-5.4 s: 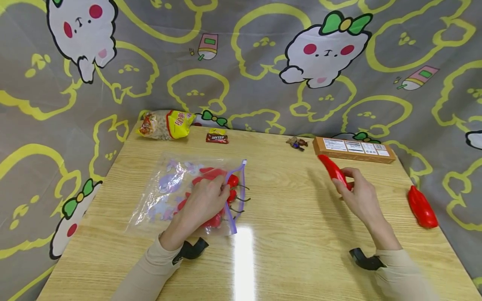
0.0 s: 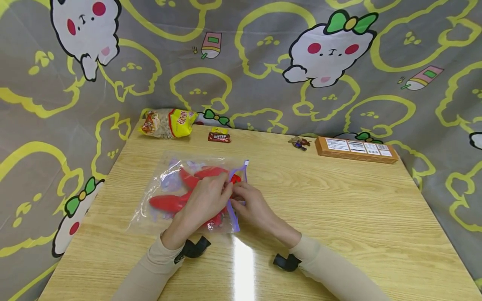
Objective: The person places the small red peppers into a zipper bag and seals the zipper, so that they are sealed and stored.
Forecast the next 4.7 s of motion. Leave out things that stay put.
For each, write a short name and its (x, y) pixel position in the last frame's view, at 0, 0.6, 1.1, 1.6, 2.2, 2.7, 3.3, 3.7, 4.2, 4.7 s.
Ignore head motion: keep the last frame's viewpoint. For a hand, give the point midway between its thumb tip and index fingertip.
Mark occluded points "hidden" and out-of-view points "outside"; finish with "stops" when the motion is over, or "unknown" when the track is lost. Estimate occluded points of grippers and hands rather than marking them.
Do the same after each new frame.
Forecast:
clear zipper bag with purple seal: (188, 194) (189, 194) (196, 194) (204, 195) (249, 197) (264, 192) (267, 188) (262, 199) (262, 191) (263, 192)
left hand: (237, 187) (238, 190) (244, 196) (247, 201) (252, 211) (232, 214) (221, 162) (217, 156) (217, 153) (233, 148)
right hand: (236, 196) (261, 188) (275, 176) (270, 182) (313, 187) (331, 179) (343, 161) (335, 161) (339, 159) (339, 161)

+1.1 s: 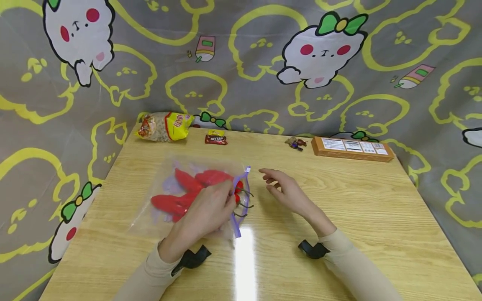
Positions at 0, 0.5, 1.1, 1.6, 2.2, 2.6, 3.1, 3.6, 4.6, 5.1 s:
clear zipper bag with purple seal: (191, 196) (200, 197) (244, 198) (258, 192) (261, 188) (257, 199) (256, 192) (258, 192) (258, 204) (257, 199)
left hand: (239, 197) (243, 202) (247, 212) (227, 215) (215, 164) (212, 158) (211, 155) (227, 150) (326, 159) (316, 160)
right hand: (270, 177) (266, 183) (308, 186) (325, 178) (336, 160) (328, 160) (332, 159) stops

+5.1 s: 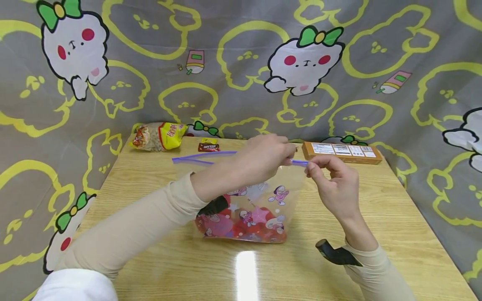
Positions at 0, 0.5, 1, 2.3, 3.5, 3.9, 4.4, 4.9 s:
clear zipper bag with purple seal: (242, 201) (243, 203) (243, 201) (245, 197) (246, 200) (248, 198) (253, 179) (254, 191)
left hand: (297, 163) (299, 166) (291, 163) (212, 157) (213, 160) (211, 169) (232, 175) (218, 181)
right hand: (315, 163) (307, 164) (309, 164) (316, 162) (275, 170) (271, 173) (280, 156) (303, 163)

